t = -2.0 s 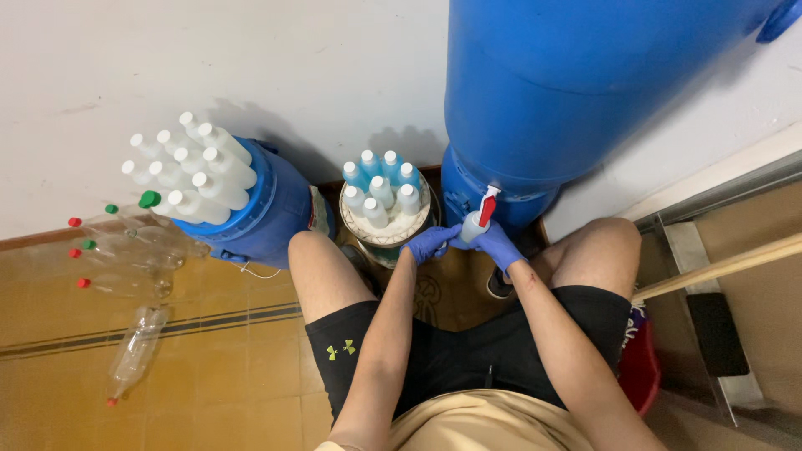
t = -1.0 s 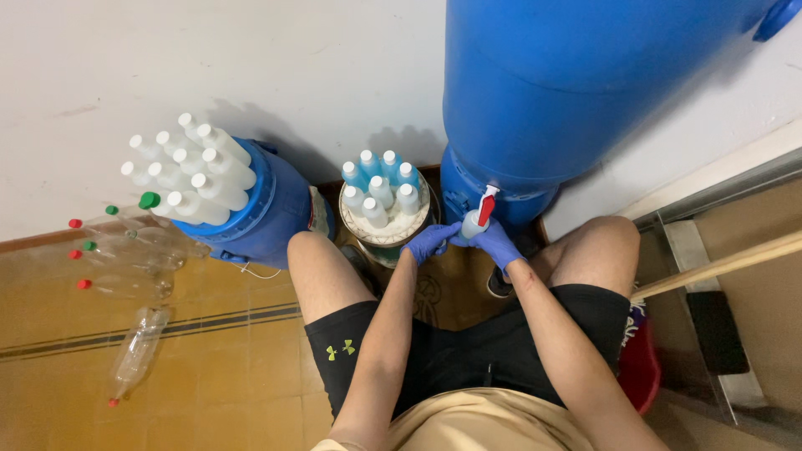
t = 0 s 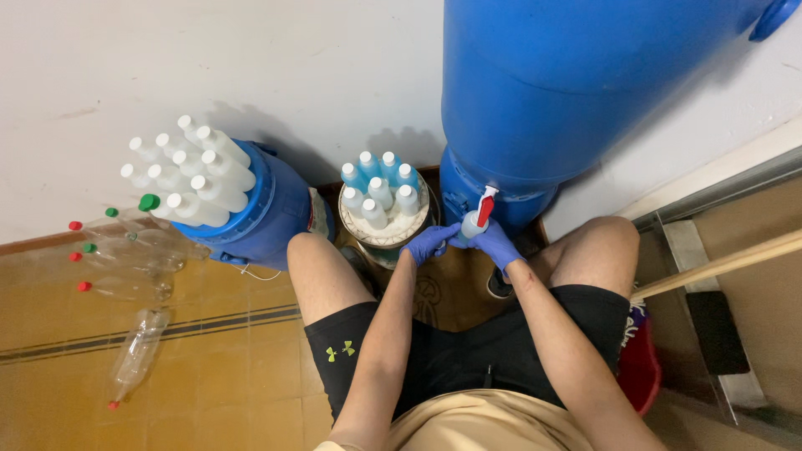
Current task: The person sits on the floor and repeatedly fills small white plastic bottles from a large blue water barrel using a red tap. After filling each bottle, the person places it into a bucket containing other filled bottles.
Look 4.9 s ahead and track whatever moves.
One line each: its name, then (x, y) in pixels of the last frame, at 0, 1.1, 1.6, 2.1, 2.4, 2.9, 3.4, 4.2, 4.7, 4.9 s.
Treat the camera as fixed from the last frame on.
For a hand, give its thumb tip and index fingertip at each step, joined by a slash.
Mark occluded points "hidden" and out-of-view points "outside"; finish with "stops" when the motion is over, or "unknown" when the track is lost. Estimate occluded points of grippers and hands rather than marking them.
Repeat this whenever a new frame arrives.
small white plastic bottle: (472, 225) (473, 226) (473, 226) (474, 226) (473, 228) (477, 226) (481, 224) (457, 239) (442, 239) (435, 239)
red tap handle: (485, 210) (485, 210) (485, 210) (485, 210) (485, 210) (491, 208) (500, 197) (492, 203) stops
left hand: (461, 225)/(461, 236) (461, 224)/(461, 236) (462, 224)/(461, 235) (464, 224)/(461, 236) (464, 222)/(460, 229) (500, 225)/(488, 195) (496, 195)/(491, 194) (433, 226)/(443, 207) (440, 236)/(442, 216) (435, 233)/(435, 213)
right hand: (466, 241)/(467, 220) (463, 241)/(466, 219) (465, 241)/(465, 221) (461, 242)/(466, 220) (465, 246)/(470, 225) (464, 237)/(471, 218) (470, 242)/(476, 221) (448, 253)/(451, 231) (409, 244)/(415, 223) (409, 250)/(417, 232)

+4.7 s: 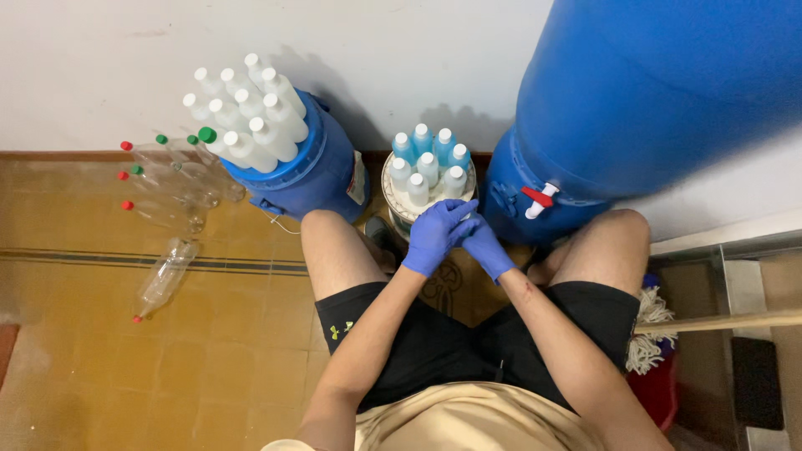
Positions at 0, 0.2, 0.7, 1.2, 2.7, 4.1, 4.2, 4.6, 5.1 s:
small white plastic bottle: (472, 226) (465, 224) (467, 218) (459, 219) (440, 143) (425, 175) stops
small white plastic bottle: (427, 169) (427, 169) (427, 169) (427, 169) (431, 227) (442, 235) (444, 235) (473, 243) (494, 244)
white bottle cap: hidden (459, 209) (463, 205) (457, 207) (447, 135) (424, 165) stops
white bottle cap: (427, 158) (427, 158) (427, 158) (427, 158) (410, 221) (427, 221) (430, 221) (466, 228) (489, 233)
left hand: (473, 222)/(478, 202) (468, 218)/(472, 198) (463, 210)/(467, 193) (464, 215)/(461, 195) (423, 225)/(420, 207) (437, 225)/(437, 211) (438, 226)/(438, 211) (479, 235)/(478, 217) (509, 236)/(481, 229)
right hand: (438, 224)/(448, 204) (437, 230)/(448, 213) (439, 222)/(455, 202) (433, 237)/(450, 207) (431, 157)/(433, 123) (429, 164)/(420, 148) (433, 161)/(422, 144) (474, 260)/(487, 219) (477, 258)/(488, 226)

